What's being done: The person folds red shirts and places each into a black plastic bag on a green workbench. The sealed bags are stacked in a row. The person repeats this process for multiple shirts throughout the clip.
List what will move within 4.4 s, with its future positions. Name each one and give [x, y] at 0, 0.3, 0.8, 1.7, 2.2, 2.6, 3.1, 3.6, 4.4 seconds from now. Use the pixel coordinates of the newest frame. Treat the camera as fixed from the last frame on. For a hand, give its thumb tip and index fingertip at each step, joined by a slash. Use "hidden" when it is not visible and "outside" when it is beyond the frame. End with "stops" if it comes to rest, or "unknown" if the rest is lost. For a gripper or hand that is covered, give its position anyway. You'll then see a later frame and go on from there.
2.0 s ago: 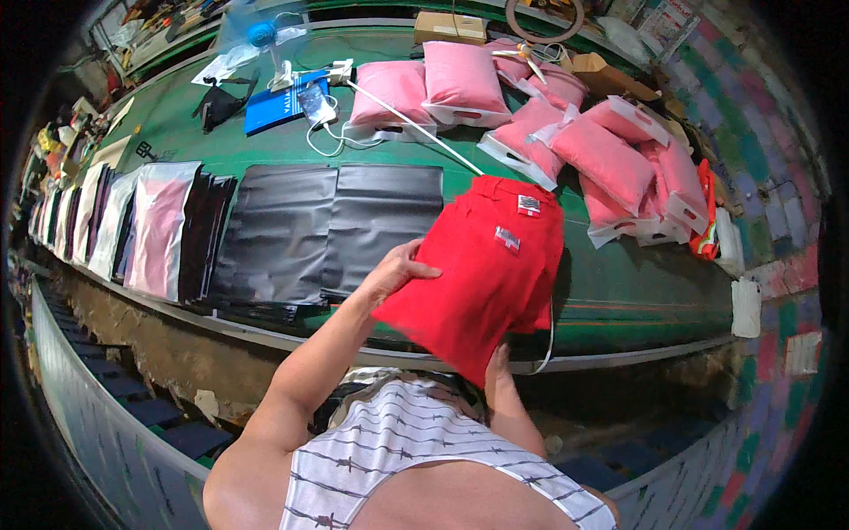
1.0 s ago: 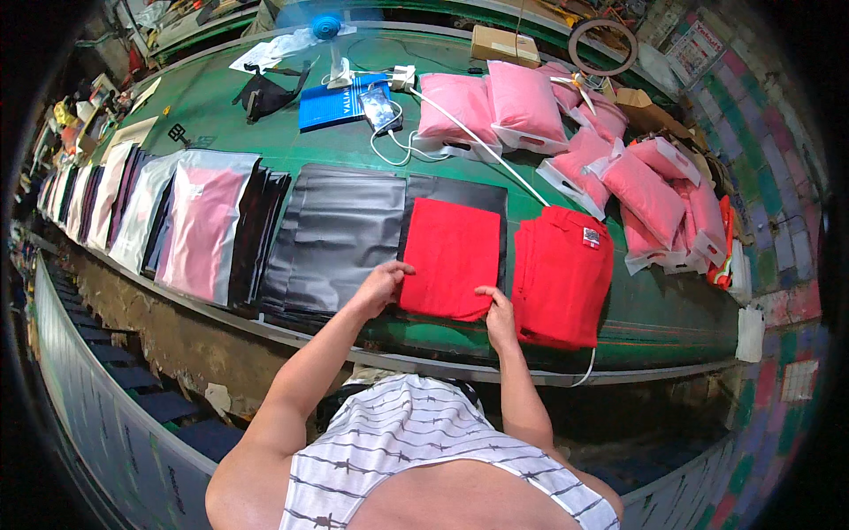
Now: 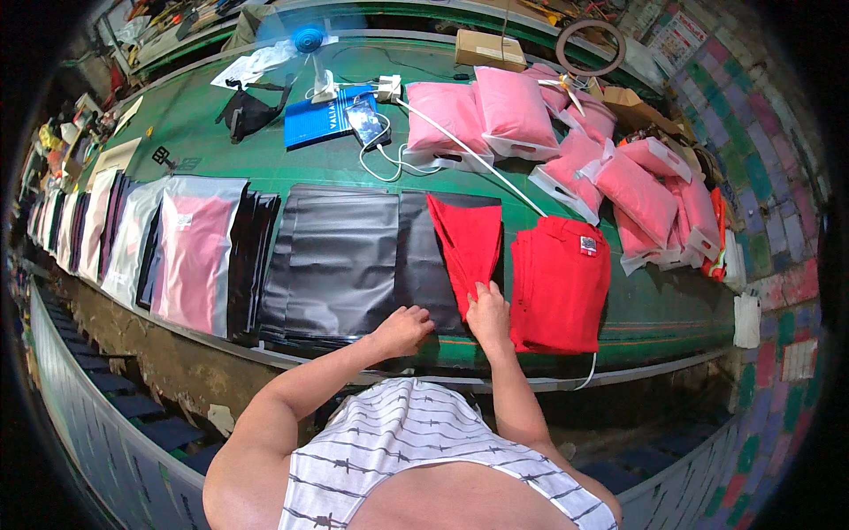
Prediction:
folded red shirt: [470, 249] [471, 249] [472, 249] [472, 248] [459, 347] [470, 331] [471, 320] hidden hidden
black plastic bag with frosted front: [443, 262] [443, 261] [444, 261] [445, 266] [456, 250] [446, 254] [456, 268] [459, 262] [454, 272]
left hand: [417, 342]/[424, 330] [414, 342]/[420, 335] [414, 336]/[424, 329] [413, 330]/[416, 321] [413, 304]/[422, 277] [409, 306]/[429, 276] [439, 325]/[474, 283] [449, 323]/[485, 278] [411, 299]/[418, 274]
right hand: [469, 297]/[478, 286] [472, 294]/[481, 284] [472, 294]/[481, 284] [477, 293]/[483, 280] [522, 380]/[514, 357] [503, 358]/[504, 345] [491, 339]/[491, 327] [468, 289]/[475, 288] [431, 329]/[435, 305]

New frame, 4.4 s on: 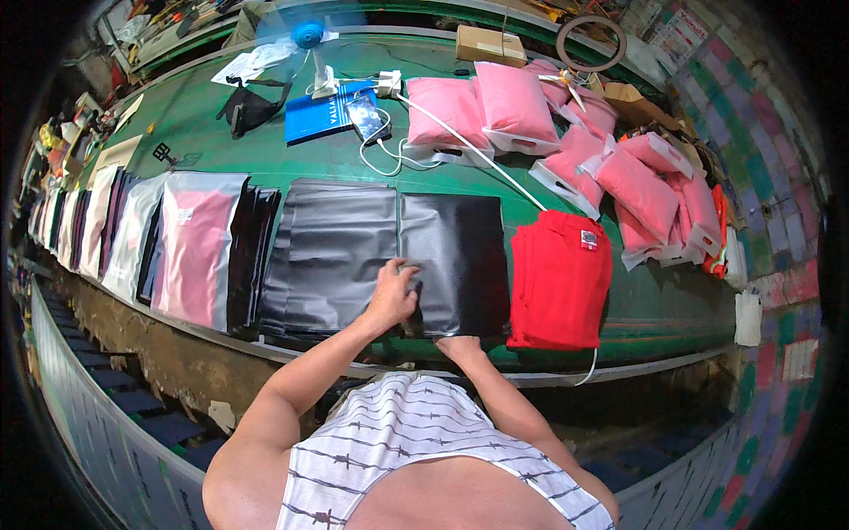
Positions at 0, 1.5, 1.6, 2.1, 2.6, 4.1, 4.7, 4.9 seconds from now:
black plastic bag with frosted front: [454, 265] [432, 257] [434, 257] [432, 258] [440, 258] [443, 271] stops
left hand: [411, 294]/[418, 268] [456, 347]/[462, 337] [460, 345]/[463, 337] [425, 338]/[425, 331] [385, 273]/[380, 261] [445, 302]/[443, 270] [446, 298]/[442, 267] [446, 264]/[440, 237]
right hand: [431, 324]/[436, 300] [473, 334]/[476, 317] [473, 331]/[476, 315] [483, 324]/[490, 308] [479, 286]/[490, 273] [451, 265]/[459, 241] [455, 227]/[464, 208] [455, 227]/[464, 208]

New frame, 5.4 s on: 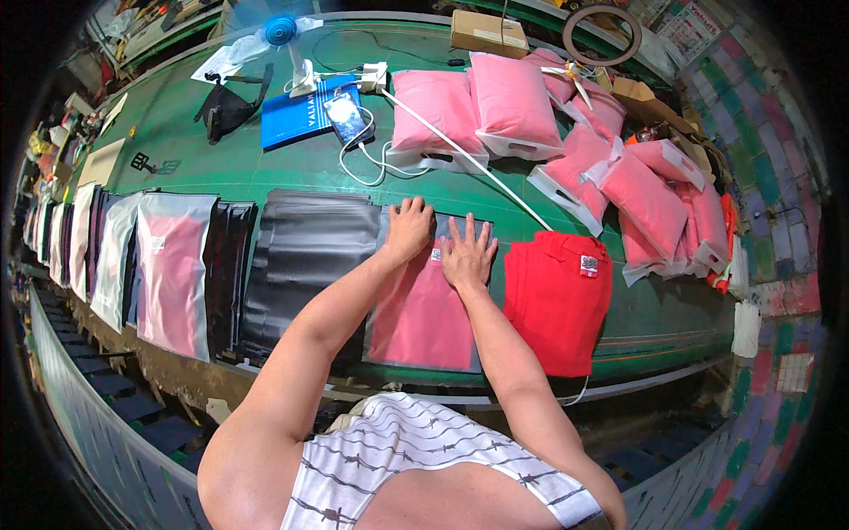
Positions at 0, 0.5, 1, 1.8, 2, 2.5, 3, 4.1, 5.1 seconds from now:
folded red shirt: [427, 302] [423, 298] [423, 298] [446, 318] [406, 327] [194, 284] [165, 284] stops
black plastic bag with frosted front: [428, 291] [425, 289] [426, 289] [447, 304] [407, 315] [193, 274] [164, 278] stops
black plastic bag with frosted front: [309, 265] [309, 265] [309, 265] [309, 265] [309, 265] [309, 265] [309, 265] [331, 283] [432, 281]
left hand: [429, 222]/[428, 212] [392, 205]/[395, 199] [391, 279]/[381, 257] [408, 367]/[416, 318] [368, 359]/[376, 307] [175, 321]/[162, 281] [175, 304]/[167, 275] [328, 368]/[329, 351] [404, 376]/[411, 360]

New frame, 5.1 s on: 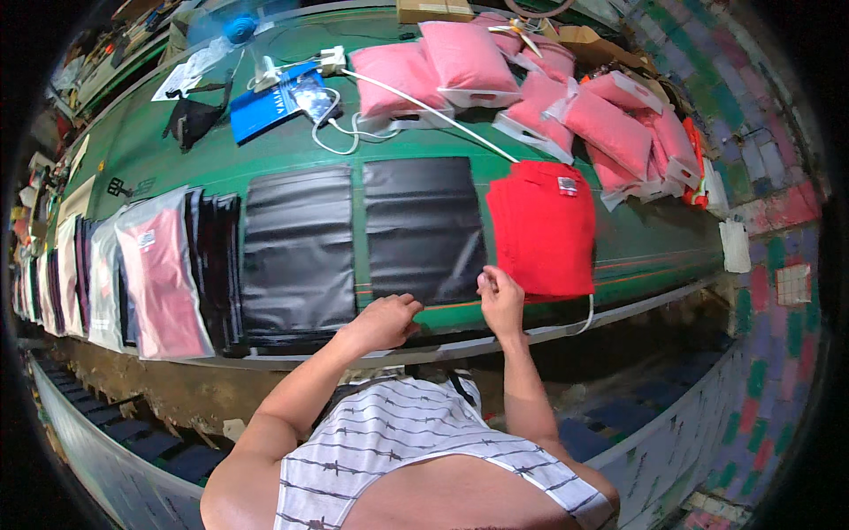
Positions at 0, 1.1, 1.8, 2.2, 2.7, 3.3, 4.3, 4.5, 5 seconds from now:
folded red shirt: [544, 228] [540, 251] [492, 297] [426, 220] [420, 223] [438, 208] stops
left hand: [415, 330]/[418, 312] [533, 275]/[521, 251] [462, 280]/[459, 272] [385, 262]/[391, 244] [426, 265]/[423, 259] [416, 305]/[417, 290] [403, 313]/[410, 307] [401, 313]/[408, 308] [405, 309]/[409, 300]
right hand: [483, 278]/[486, 271] [593, 280]/[569, 275] [540, 259]/[529, 246] [480, 249]/[469, 236] [429, 287]/[448, 262] [452, 256]/[459, 242] [457, 252]/[465, 239] stops

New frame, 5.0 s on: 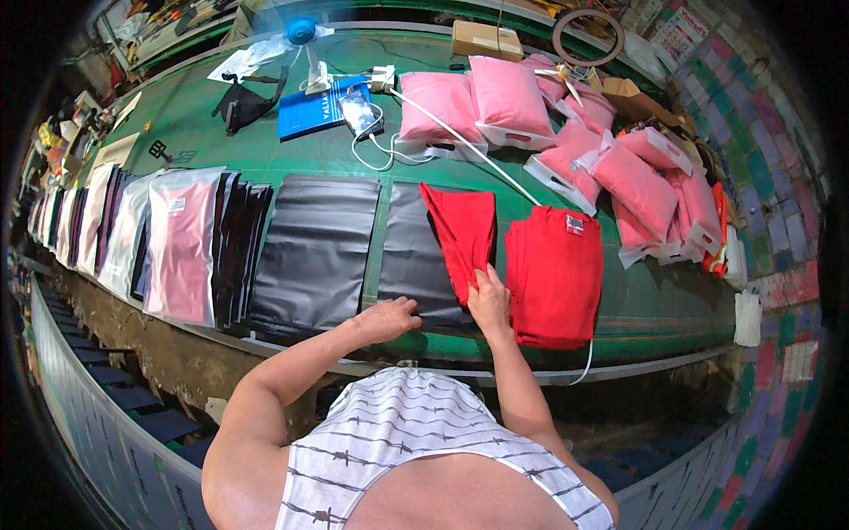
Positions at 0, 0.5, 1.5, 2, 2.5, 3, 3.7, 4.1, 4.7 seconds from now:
folded red shirt: [462, 238] [454, 338] [469, 320] [456, 292] hidden hidden hidden hidden hidden
black plastic bag with frosted front: [430, 254] [441, 240] [439, 255] [433, 246] [444, 254] [446, 261] [432, 257] [429, 246] [428, 244]
left hand: [407, 329]/[412, 321] [407, 307]/[421, 275] [432, 323]/[467, 284] [430, 309]/[467, 264] [426, 334]/[450, 311] [408, 291]/[403, 270] [388, 280]/[381, 258] [424, 299]/[433, 281] [474, 320]/[476, 313]
right hand: [469, 284]/[477, 271] [512, 378]/[507, 356] [489, 343]/[488, 325] [471, 288]/[474, 287] [430, 317]/[433, 300] [425, 317]/[430, 294] [475, 285]/[479, 272] [488, 308]/[485, 299] [486, 304]/[482, 299]

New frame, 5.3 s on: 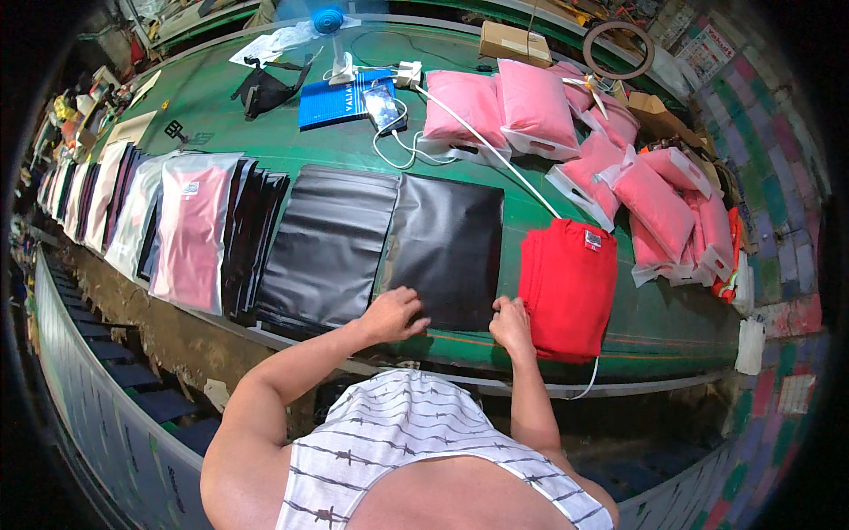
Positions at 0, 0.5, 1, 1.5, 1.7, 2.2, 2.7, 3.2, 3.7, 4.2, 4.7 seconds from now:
black plastic bag with frosted front: [442, 253] [445, 255] [444, 258] [444, 256] [442, 254] [444, 254] [443, 250] [443, 250] [448, 249] [452, 251] [470, 242]
left hand: [420, 317]/[414, 311] [448, 222]/[446, 198] [450, 225]/[446, 197] [451, 235]/[445, 204] [443, 274]/[436, 240] [438, 279]/[431, 244] [416, 333]/[417, 325] [392, 323]/[388, 319] [398, 282]/[397, 262] [432, 278]/[425, 269] [397, 189]/[427, 188]
right hand: [496, 313]/[497, 307] [454, 214]/[459, 193] [455, 222]/[460, 203] [457, 250]/[462, 229] [457, 250]/[462, 229] [452, 276]/[459, 252] [454, 274]/[460, 251] [454, 273]/[461, 250] [480, 265]/[506, 248] [498, 276]/[511, 260] [487, 303]/[485, 299]

